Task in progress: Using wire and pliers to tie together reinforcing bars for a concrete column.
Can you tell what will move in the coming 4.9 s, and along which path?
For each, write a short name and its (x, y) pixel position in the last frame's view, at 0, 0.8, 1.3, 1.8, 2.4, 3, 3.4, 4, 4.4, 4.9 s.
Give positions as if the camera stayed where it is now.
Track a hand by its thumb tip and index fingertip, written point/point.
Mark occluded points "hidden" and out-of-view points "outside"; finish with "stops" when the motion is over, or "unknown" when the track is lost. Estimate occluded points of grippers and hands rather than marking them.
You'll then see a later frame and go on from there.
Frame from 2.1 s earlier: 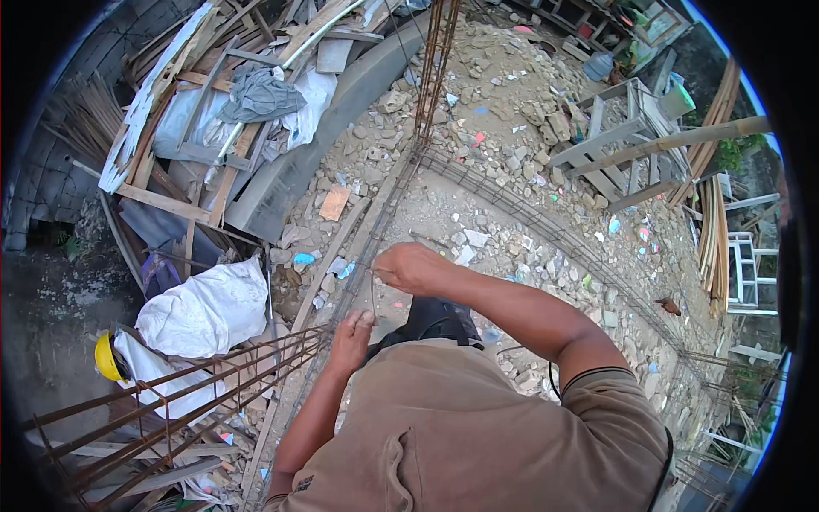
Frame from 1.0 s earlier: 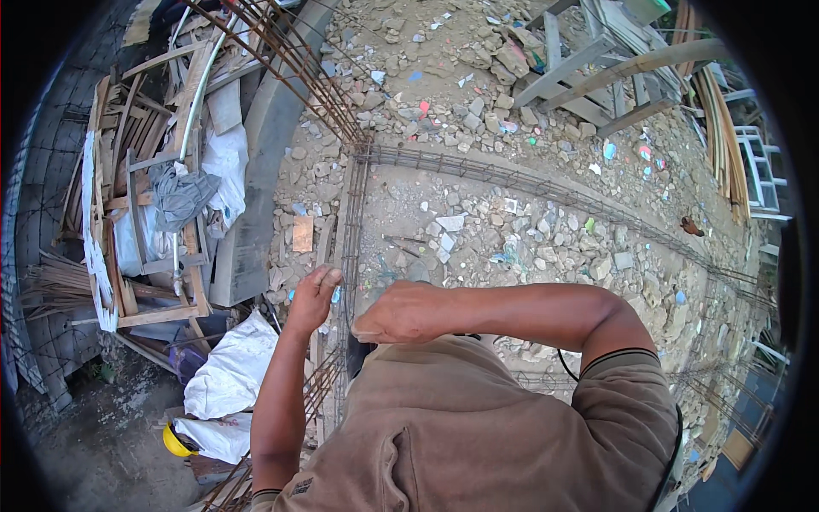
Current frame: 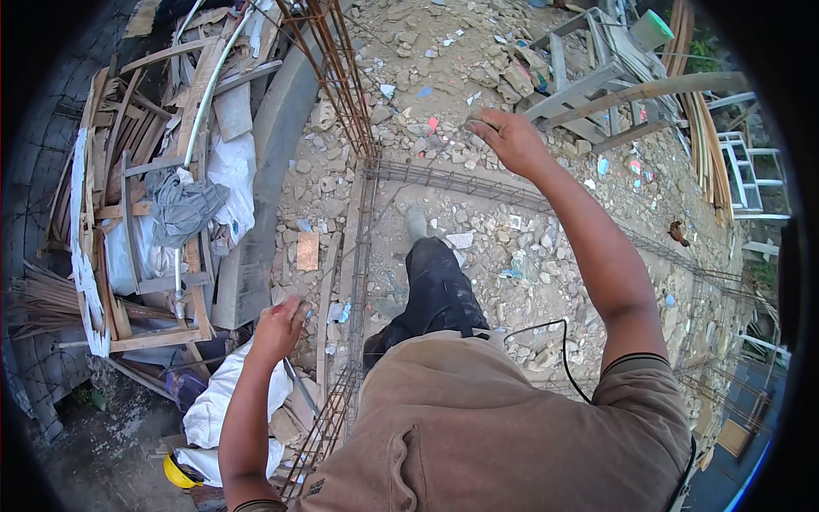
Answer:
thin metal tie wire: (381, 205) (353, 150) (413, 104) (462, 156) (459, 160) (484, 220) (436, 223) (395, 214) (403, 214) (414, 210)
left hand: (299, 306)/(294, 303) (238, 270)/(234, 279) (313, 248)/(308, 251) (335, 266)/(331, 263) (355, 177)/(354, 192) (386, 280)/(379, 281) (431, 236)/(433, 245) (392, 225)/(395, 227) (402, 212)/(403, 213) (410, 209)/(406, 213)
right hand: (480, 152)/(486, 156) (447, 60)/(442, 88) (513, 38)/(513, 54) (575, 83)/(577, 86) (577, 157)/(581, 161) (545, 187)/(546, 189) (447, 216)/(447, 217) (405, 204)/(405, 200) (402, 219)/(401, 220) (423, 210)/(420, 213)

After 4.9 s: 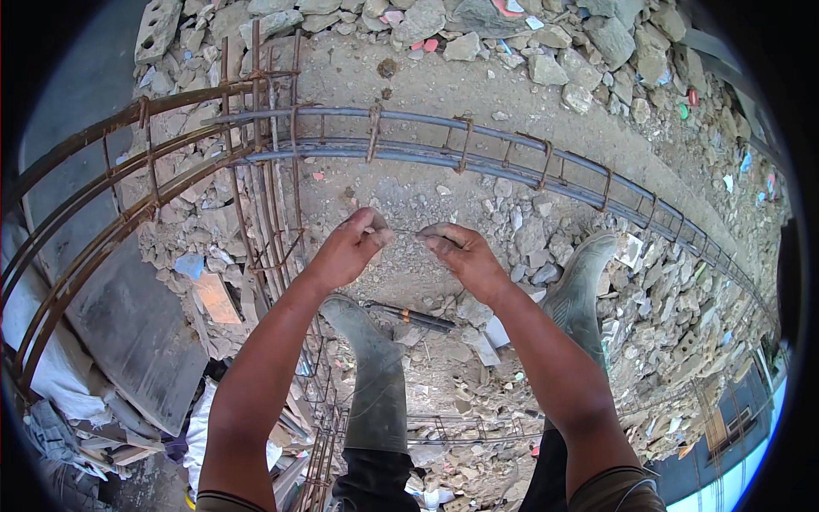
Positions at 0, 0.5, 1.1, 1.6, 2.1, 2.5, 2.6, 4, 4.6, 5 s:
thin metal tie wire: (403, 232) (361, 226) (328, 187) (316, 174) (310, 166) (309, 169) (307, 173) (323, 180) (330, 182) (319, 208)
left hand: (390, 235)/(382, 232) (348, 208)/(348, 214) (312, 187)/(310, 180) (304, 178)/(301, 171) (303, 183)/(293, 167) (294, 169)/(295, 170) (292, 171)/(291, 170) (305, 176)/(297, 175) (296, 175)/(291, 173) (302, 192)/(298, 189)
right hand: (429, 242)/(420, 240) (384, 252)/(379, 242) (343, 183)/(347, 176) (316, 188)/(322, 178) (316, 174)/(318, 166) (312, 177)/(310, 168) (309, 178)/(308, 168) (331, 178)/(335, 167) (330, 176)/(332, 168) (314, 183)/(314, 180)

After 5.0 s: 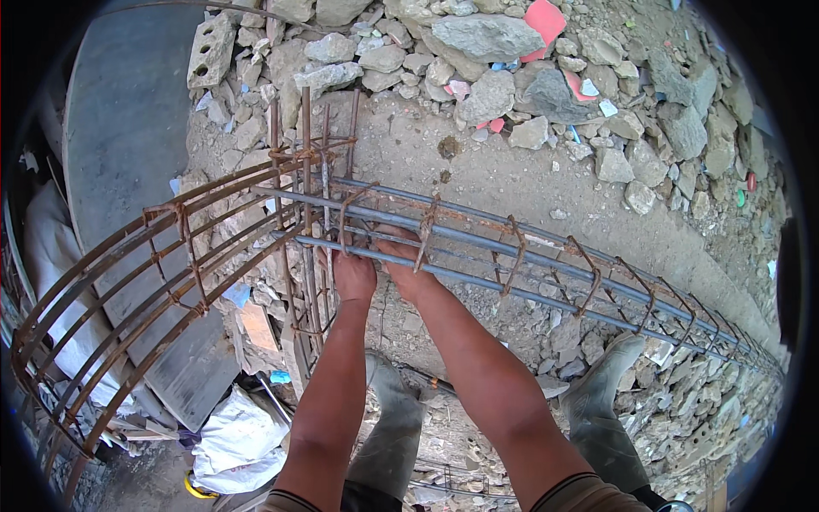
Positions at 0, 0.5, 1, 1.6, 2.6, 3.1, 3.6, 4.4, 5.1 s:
thin metal tie wire: (377, 266) (406, 275) (400, 297) (369, 221) (368, 251) (379, 245) (377, 248) (390, 268) (431, 338)
pliers with dark and orange handles: (431, 381) (431, 381) (431, 381) (431, 381) (436, 309) (402, 265) (401, 266) (394, 261) (392, 254)
left hand: (363, 246)/(360, 240) (383, 235)/(380, 234) (366, 231)/(371, 224) (380, 220)/(383, 215) (373, 256)/(374, 244) (377, 257)/(379, 249) (375, 257)/(383, 251) (402, 283)/(404, 268) (397, 240)/(399, 251)
right hand: (376, 243)/(376, 237) (395, 250)/(390, 241) (392, 273)/(386, 256) (463, 395)/(453, 375) (448, 340)/(454, 305) (403, 295)/(413, 277) (407, 293)/(414, 259) (405, 295)/(431, 256) (384, 307)/(389, 297)

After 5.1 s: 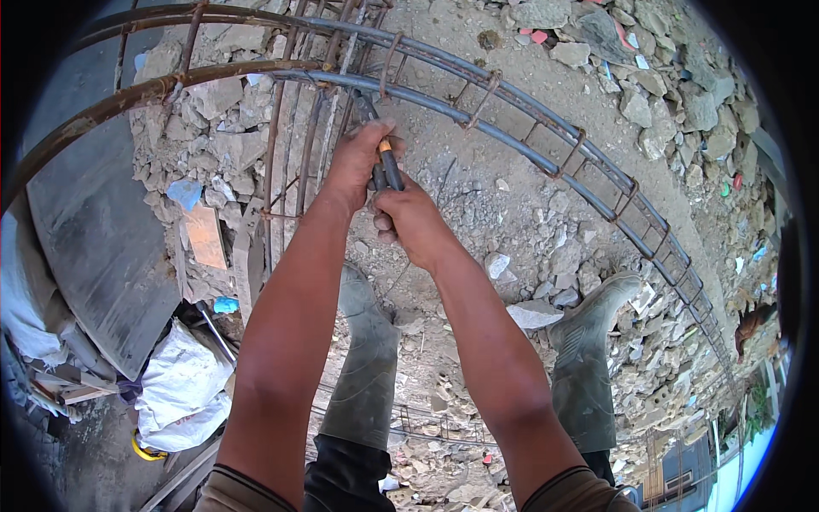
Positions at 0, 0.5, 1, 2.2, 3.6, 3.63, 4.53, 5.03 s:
thin metal tie wire: (416, 250) (425, 220) (423, 224) (394, 251) (542, 485) (536, 487) (516, 128) (391, 100)
pliers with dark and orange handles: (383, 148) (383, 154) (377, 157) (399, 214) (433, 204) stops
left hand: (390, 134)/(387, 148) (395, 130)/(394, 143) (386, 133)/(395, 152) (381, 281)/(386, 271) outside/(466, 496) outside/(468, 495) (517, 181)/(495, 161) (330, 156)/(319, 166)
right hand: (366, 208)/(368, 200) (381, 194)/(392, 181) (380, 204)/(378, 199) (424, 250)/(430, 210) (626, 470)/(622, 446) (619, 471)/(616, 447) (562, 104)/(536, 89) (465, 50)/(461, 52)

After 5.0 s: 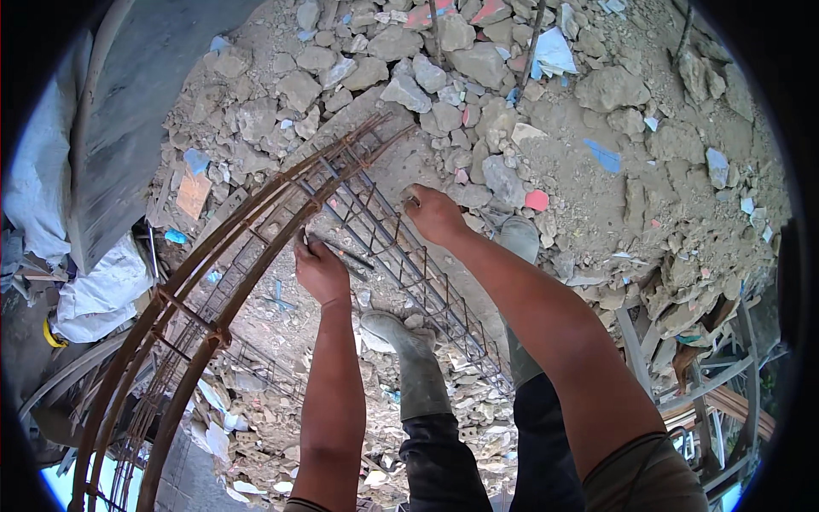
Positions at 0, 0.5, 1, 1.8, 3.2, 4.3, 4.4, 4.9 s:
thin metal tie wire: (352, 218) (337, 201) (343, 190) (342, 191) (343, 186) (348, 186) (351, 184) (338, 192)
left hand: (310, 240)/(302, 231) (315, 219)/(311, 216) (330, 200)/(325, 196) (324, 204)/(320, 201) (325, 195)/(331, 201) (352, 183)/(352, 185) (356, 183)/(355, 186) (346, 191)/(350, 189)
right hand: (407, 205)/(410, 196) (363, 190)/(362, 179) (369, 173)/(364, 174) (368, 187)/(358, 167) (359, 181)/(363, 167) (355, 206)/(345, 192) (358, 208)/(349, 194) (344, 198)/(354, 194)

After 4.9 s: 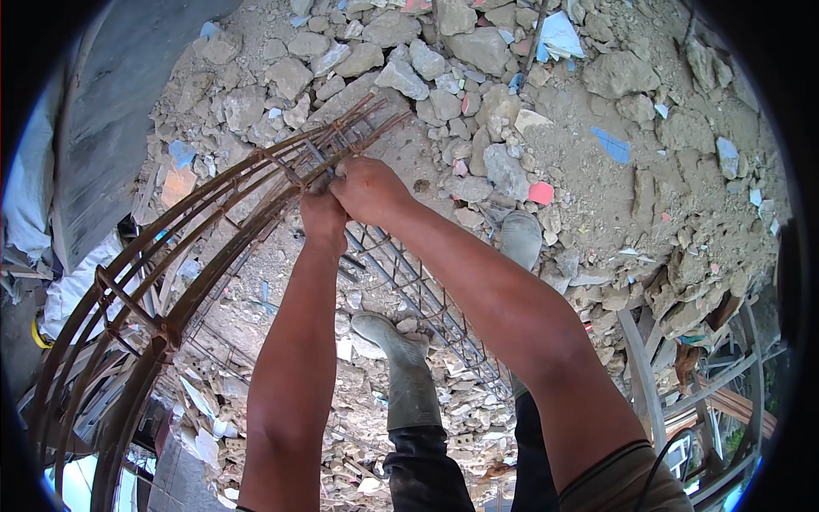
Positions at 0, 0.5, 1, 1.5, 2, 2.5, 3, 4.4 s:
thin metal tie wire: (331, 179) (348, 167) (351, 180) (354, 194) (357, 208) (353, 246) (335, 217) (341, 224)
pliers with dark and orange handles: (348, 265) (348, 265) (348, 265) (330, 312) (525, 351) (525, 293) (364, 267) (340, 290)
left hand: (340, 178)/(345, 177) (343, 169)/(353, 166) (323, 261)/(328, 267) (341, 284)/(340, 284) (356, 206)/(367, 204) (350, 213)/(357, 212) (340, 213)/(340, 207) (340, 216)/(340, 205)
right hand: (338, 185)/(349, 182) (434, 249)/(434, 226) (426, 418)/(418, 409) (430, 372)/(436, 353) (503, 355)/(510, 313) (488, 311)/(483, 266) (370, 263)/(366, 246) (352, 259)/(358, 268)

